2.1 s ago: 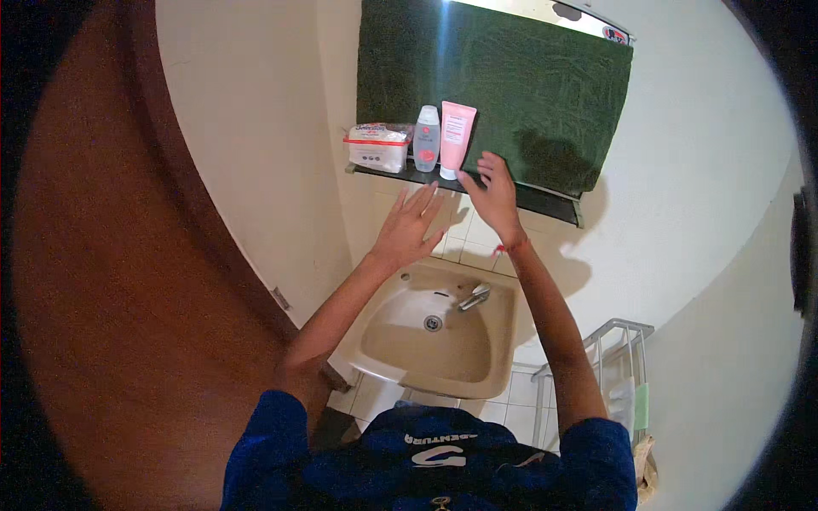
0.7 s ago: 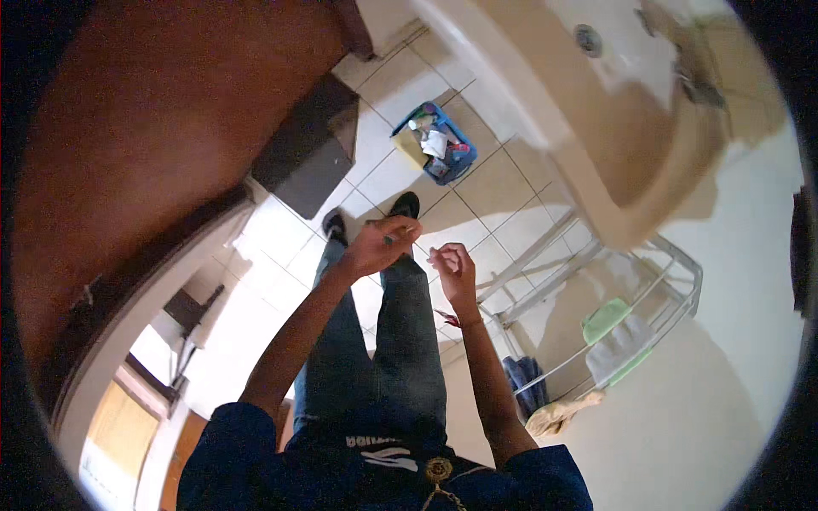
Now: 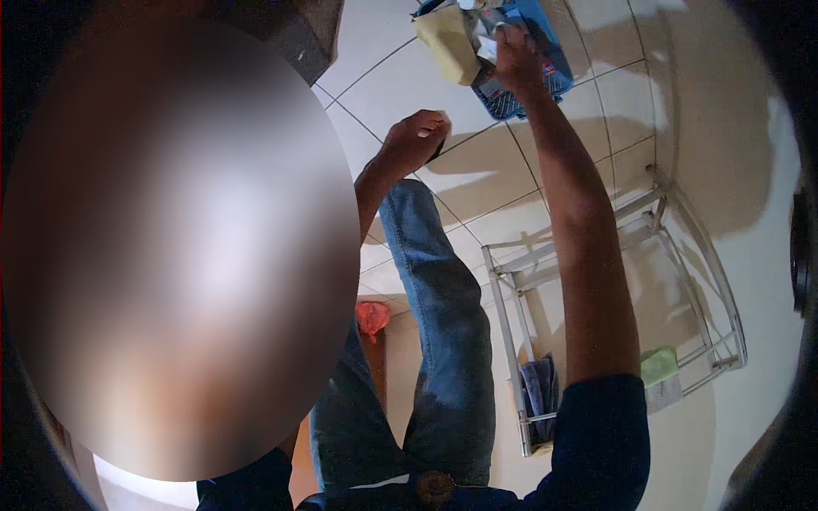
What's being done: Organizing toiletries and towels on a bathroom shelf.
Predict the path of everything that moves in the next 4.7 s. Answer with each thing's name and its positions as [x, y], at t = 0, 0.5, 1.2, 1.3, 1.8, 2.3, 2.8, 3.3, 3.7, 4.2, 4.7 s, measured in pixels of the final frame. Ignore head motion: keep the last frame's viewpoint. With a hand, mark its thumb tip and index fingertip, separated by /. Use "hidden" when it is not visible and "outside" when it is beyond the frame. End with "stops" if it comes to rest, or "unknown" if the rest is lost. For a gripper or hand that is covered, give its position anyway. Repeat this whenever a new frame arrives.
clear bottle with white cap: [492, 45] [500, 35] [504, 34] [525, 59] [519, 410] hidden hidden hidden hidden hidden hidden
left hand: [453, 125]/[446, 118] [494, 74]/[480, 65] [465, 109]/[459, 105] [462, 132]/[454, 115] [453, 379]/[467, 325] outside unknown
right hand: [501, 53]/[506, 27] [495, 33]/[503, 15] [509, 46]/[522, 31] [501, 65]/[526, 57] [476, 382]/[488, 345] outside unknown

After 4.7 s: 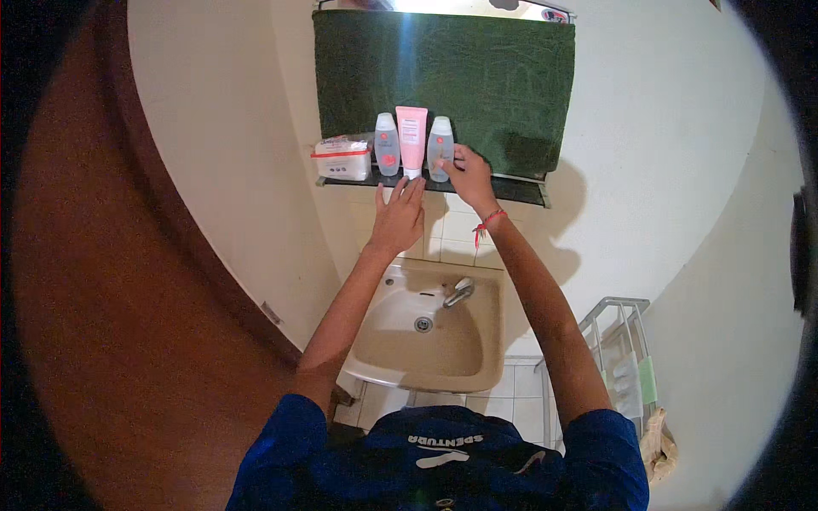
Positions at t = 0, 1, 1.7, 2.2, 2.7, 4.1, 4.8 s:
blue and pink tube: hidden hidden hidden hidden hidden [453, 470] [455, 444]
left hand: [417, 210]/[418, 179] [418, 255]/[421, 230] [411, 432]/[409, 436] [429, 473]/[430, 474] [432, 450]/[431, 451] [451, 488]/[450, 483] [450, 464]/[448, 455]
right hand: [438, 161]/[444, 150] [475, 299]/[475, 281] [459, 421]/[456, 413] [448, 463]/[445, 458] [437, 427]/[437, 423] [444, 476]/[449, 472] [452, 454]/[453, 444]

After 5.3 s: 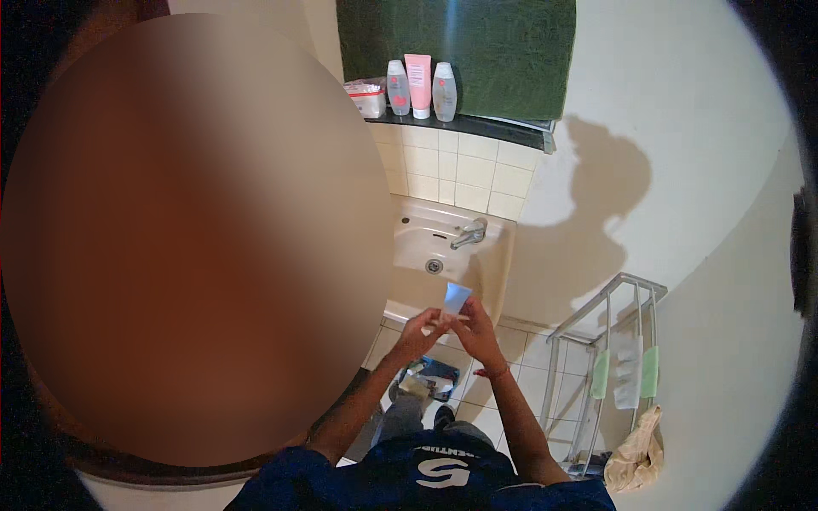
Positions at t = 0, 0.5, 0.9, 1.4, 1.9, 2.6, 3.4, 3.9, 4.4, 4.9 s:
blue and pink tube: [454, 301] [471, 170] [482, 107] [474, 101] [471, 100] [471, 99] [471, 99] [470, 100] hidden hidden
left hand: [448, 325]/[446, 316] [436, 170]/[442, 152] [445, 149]/[447, 128] [446, 145]/[445, 124] [436, 142]/[430, 117] [435, 144]/[431, 121] [442, 147]/[439, 122] [444, 187]/[441, 160] [431, 324]/[429, 329] [426, 394]/[429, 397]
right hand: [449, 319]/[455, 300] [468, 189]/[477, 175] [478, 122]/[491, 112] [470, 112]/[479, 102] [466, 114]/[475, 105] [465, 118]/[477, 107] [468, 118]/[477, 111] [470, 153]/[485, 138] [446, 324]/[443, 315] [449, 403]/[447, 399]

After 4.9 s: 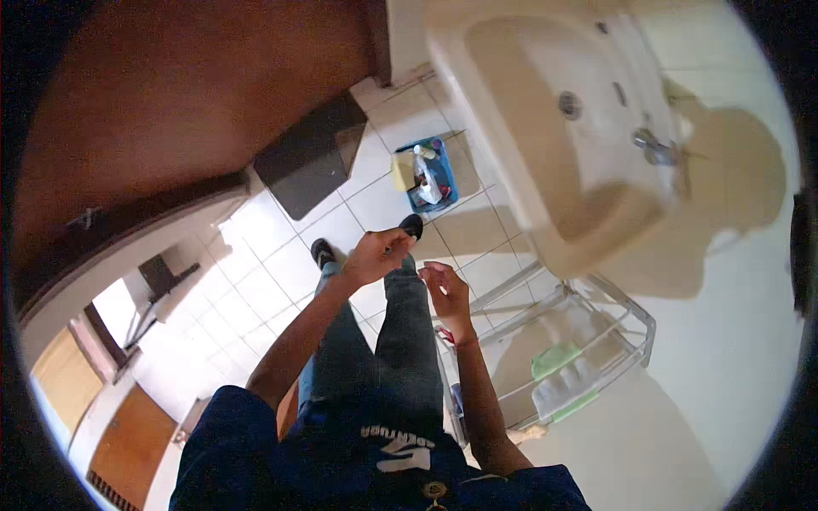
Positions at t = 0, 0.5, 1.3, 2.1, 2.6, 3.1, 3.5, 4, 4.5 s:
white spray bottle with gold neck: [426, 152] [426, 152] [426, 152] [426, 152] [426, 152] [424, 148] [428, 181] [431, 173] [418, 231]
yellow cloth: [403, 171] [403, 171] [401, 176] [419, 197] stops
left hand: [413, 244]/[412, 245] [404, 208]/[405, 206] [404, 200]/[401, 199] [422, 204]/[420, 185] [421, 217]/[424, 202] [413, 201]/[408, 187] [414, 185]/[408, 177] [400, 204]/[399, 200] [407, 248]/[409, 236]
right hand: [429, 272]/[431, 263] [410, 192]/[413, 191] [415, 183]/[417, 184] [424, 214]/[422, 210] [446, 182]/[447, 177] [424, 157]/[425, 144] [427, 184]/[425, 177] [432, 185]/[436, 175] [404, 256]/[412, 249]

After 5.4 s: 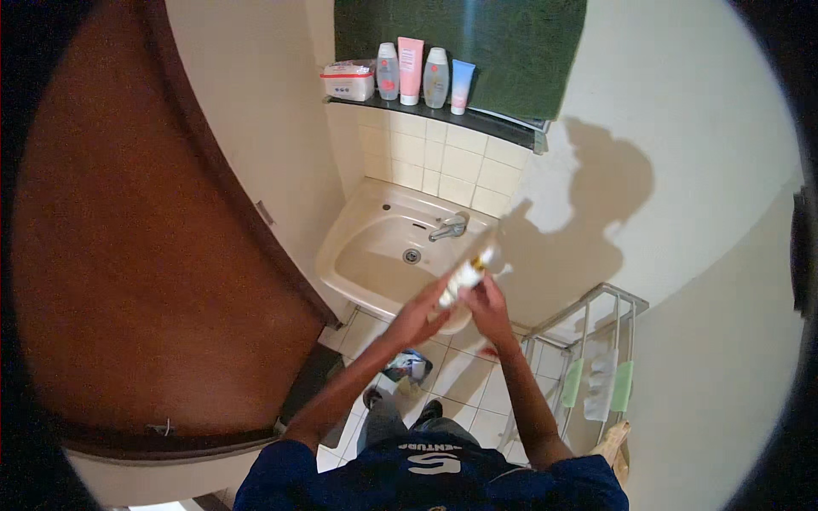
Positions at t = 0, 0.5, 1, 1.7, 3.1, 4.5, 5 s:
white spray bottle with gold neck: [464, 278] [496, 142] [535, 110] stops
left hand: [451, 309]/[446, 273] [480, 177]/[476, 142] [527, 133]/[518, 112] [529, 136]/[521, 118] [526, 152]/[524, 125] [395, 407]/[395, 402] [407, 386]/[407, 387]
right hand: [462, 293]/[466, 273] [485, 160]/[498, 140] [530, 123]/[540, 106] [535, 125]/[543, 111] [534, 147]/[553, 132] [402, 396]/[404, 399] [409, 390]/[402, 376]

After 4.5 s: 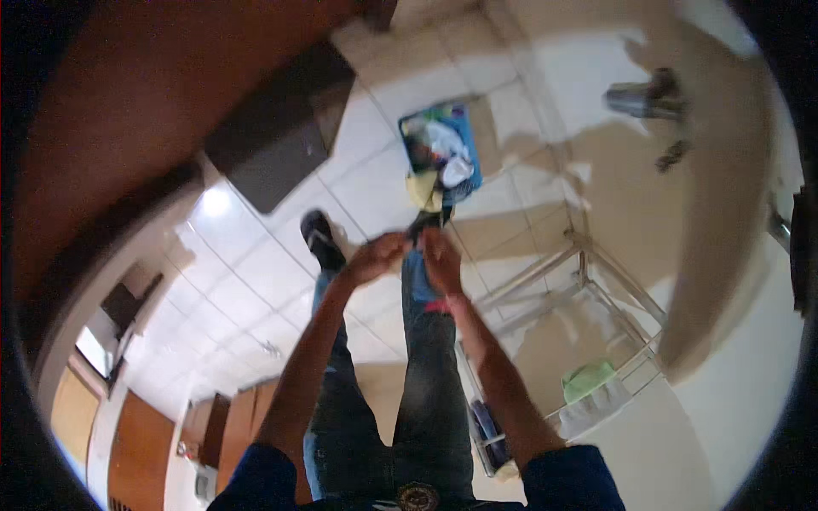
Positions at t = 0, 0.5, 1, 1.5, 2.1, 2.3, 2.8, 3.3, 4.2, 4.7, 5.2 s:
pink and orange toothbrush pack: hidden hidden [438, 146] [447, 146] [495, 242] [496, 235] [451, 202] [455, 245] [670, 388] hidden hidden
left hand: [406, 249]/[408, 234] [431, 193]/[426, 189] [427, 192]/[424, 190] [422, 194]/[418, 187] [468, 256]/[475, 230] [471, 246]/[480, 223] [442, 222]/[445, 203] [437, 255]/[442, 237] [635, 389]/[653, 352] unknown
right hand: [427, 237]/[425, 236] [415, 174]/[418, 147] [439, 155]/[445, 143] [445, 146]/[447, 142] [490, 256]/[489, 245] [515, 261]/[501, 243] [485, 185]/[474, 178] [497, 252]/[507, 230] [672, 424]/[689, 403] unknown

